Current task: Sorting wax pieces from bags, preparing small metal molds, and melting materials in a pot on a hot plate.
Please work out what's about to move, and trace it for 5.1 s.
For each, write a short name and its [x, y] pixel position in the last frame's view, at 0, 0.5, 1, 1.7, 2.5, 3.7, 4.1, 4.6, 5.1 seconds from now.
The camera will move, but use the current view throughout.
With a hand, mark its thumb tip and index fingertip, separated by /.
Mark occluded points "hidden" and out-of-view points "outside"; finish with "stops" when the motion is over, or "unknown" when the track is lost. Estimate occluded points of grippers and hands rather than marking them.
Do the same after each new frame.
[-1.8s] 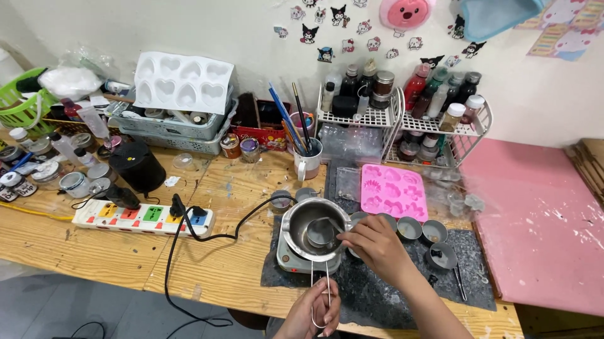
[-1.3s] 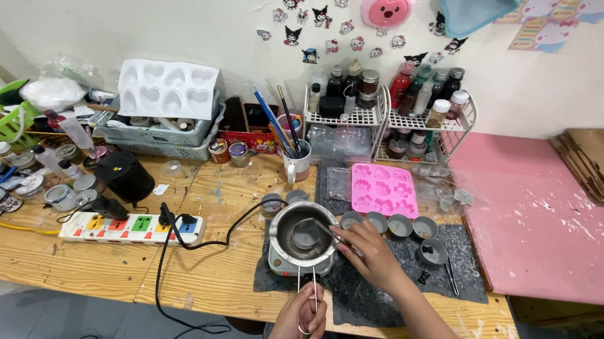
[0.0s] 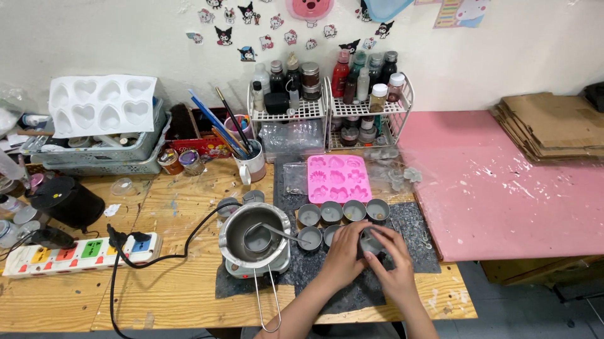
small round metal mold: [377, 211] [377, 211] [377, 211] [377, 211] [377, 211] [378, 210] [384, 210] [370, 244] [372, 248]
left hand: [369, 259]/[367, 224] [361, 254]/[364, 229] [361, 255]/[363, 229] [364, 256]/[365, 234] [368, 256]/[376, 241] [364, 252]/[369, 243] [369, 253]/[362, 241] [373, 263]/[371, 232] [369, 266]/[378, 238]
right hand: [366, 254]/[370, 231] [359, 244]/[361, 232] [358, 246]/[359, 233] [358, 252]/[358, 243] [369, 258]/[369, 247] [384, 205]/[391, 195] [394, 205]/[396, 202] [366, 253]/[369, 239] [369, 256]/[370, 241]

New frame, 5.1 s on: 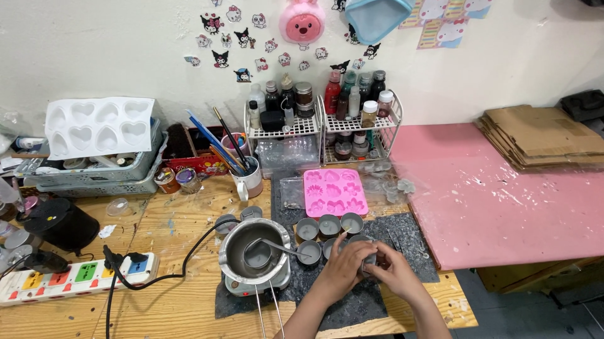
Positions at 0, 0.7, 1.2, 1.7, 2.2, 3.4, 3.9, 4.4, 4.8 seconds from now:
small round metal mold: [369, 260] [372, 264] [371, 264] [371, 260] [388, 244] [374, 225] stops
small round metal mold: [351, 224] [351, 224] [351, 224] [351, 224] [351, 224] [351, 224] [351, 224] [352, 220] [351, 252]
left hand: [366, 277]/[374, 248] [368, 277]/[375, 252] [366, 271]/[373, 247] [371, 277]/[371, 243] [393, 259]/[392, 229] [365, 267]/[364, 255] [353, 286]/[349, 272] [348, 282]/[331, 251] [325, 257]/[335, 242]
right hand: [366, 267]/[366, 252] [366, 270]/[365, 256] [372, 263]/[370, 250] [377, 264]/[376, 256] [398, 279]/[399, 272] [385, 223]/[388, 217] [366, 233]/[373, 215] [345, 231]/[349, 209] [347, 272]/[350, 241]

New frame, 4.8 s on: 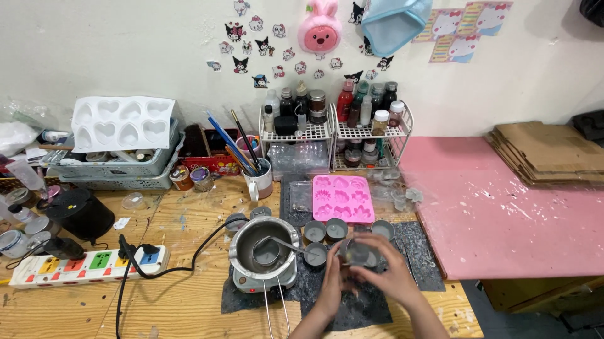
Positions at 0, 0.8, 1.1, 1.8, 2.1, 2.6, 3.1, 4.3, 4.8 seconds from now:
small round metal mold: [357, 252] [359, 260] [358, 259] [359, 255] [358, 258] [372, 251] [389, 255] [358, 228] [358, 228]
small round metal mold: [338, 250] [338, 250] [338, 250] [338, 250] [338, 250] [338, 250] [338, 250] [338, 250] [349, 263]
left hand: [331, 257]/[341, 243] [348, 257]/[356, 250] [347, 257]/[355, 250] [348, 249]/[356, 248] [360, 259]/[357, 250] [382, 266]/[366, 230] [395, 274]/[383, 238] [342, 287]/[334, 272] [345, 273]/[334, 249]
right hand: [352, 272]/[356, 241] [349, 263]/[352, 238] [347, 264]/[351, 239] [355, 264]/[366, 230] [363, 271]/[365, 261] [412, 282]/[415, 271] [413, 276]/[412, 268] [344, 246]/[352, 244] [360, 255]/[358, 254]

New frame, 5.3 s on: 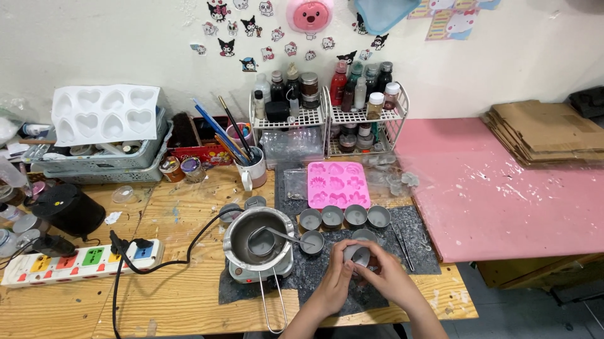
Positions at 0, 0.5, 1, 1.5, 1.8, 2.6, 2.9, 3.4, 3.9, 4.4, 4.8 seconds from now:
small round metal mold: [356, 256] [355, 255] [354, 253] [352, 253] [350, 263] [341, 259] [337, 254] [337, 242] stops
small round metal mold: [332, 217] [332, 217] [332, 217] [332, 217] [332, 217] [332, 217] [332, 217] [332, 217] [332, 217] [336, 214] [349, 244]
left hand: [348, 259]/[354, 241] [344, 257]/[352, 242] [346, 255]/[351, 241] [352, 259]/[349, 242] [355, 268]/[346, 249] [352, 275]/[330, 247] [341, 269]/[321, 249] [323, 261]/[317, 244] [328, 262]/[328, 248] [333, 264]/[324, 245] [362, 258]/[339, 226]
right hand: [356, 266]/[356, 243] [351, 263]/[352, 244] [351, 259]/[347, 241] [356, 265]/[358, 253] [367, 269]/[365, 261] [387, 263]/[387, 253] [353, 270]/[348, 260] [356, 250]/[362, 239] [350, 229]/[357, 219] [332, 228]/[331, 201] [346, 257]/[347, 230]

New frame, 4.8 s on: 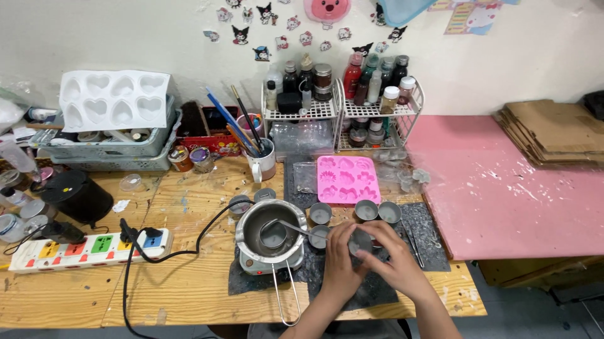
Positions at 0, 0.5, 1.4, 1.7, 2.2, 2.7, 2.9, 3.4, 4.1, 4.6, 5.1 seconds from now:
small round metal mold: [361, 243] [369, 260] [368, 252] [358, 243] [375, 239] [350, 212] [346, 213] stops
left hand: [374, 257]/[352, 225] [374, 275]/[373, 246] [371, 270]/[365, 236] [367, 258]/[352, 225] [379, 256]/[366, 220] [362, 248]/[331, 228] [360, 248]/[331, 229] [359, 250]/[343, 227] [354, 252]/[348, 229] [367, 263]/[370, 245] [369, 263]/[372, 245]
right hand: [359, 256]/[360, 229] [369, 250]/[367, 245] [384, 253]/[384, 244] [419, 261]/[421, 252] [400, 248]/[398, 234] [354, 202]/[354, 197] [350, 205]/[349, 200] [339, 206]/[332, 200] [378, 258]/[380, 251] [393, 244]/[390, 232] [395, 245]/[392, 233]

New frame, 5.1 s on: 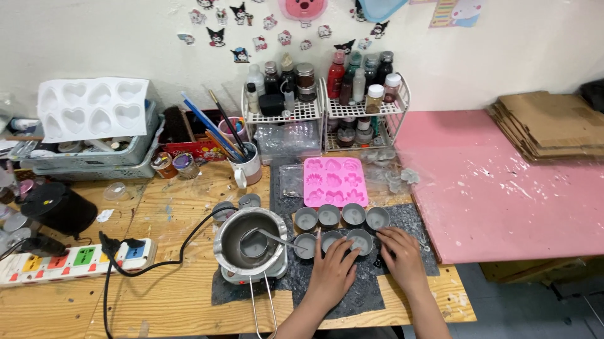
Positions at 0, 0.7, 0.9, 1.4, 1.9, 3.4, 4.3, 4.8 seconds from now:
small clear plastic bag: [291, 181] [293, 176] [292, 176] [289, 185] [349, 257] [357, 296] [359, 291] [349, 274]
left hand: [355, 268]/[357, 250] [325, 266]/[327, 255] [323, 266]/[326, 257] [322, 266]/[325, 259] [350, 262]/[356, 260] [359, 284]/[352, 296] [361, 290]/[349, 295] [364, 296]/[354, 255]
right hand: [382, 248]/[378, 235] [303, 170]/[295, 158] [298, 176]/[295, 160] [290, 168]/[291, 165] [359, 267]/[355, 257] [361, 295]/[364, 284] [366, 297]/[363, 280] [394, 266]/[393, 256]

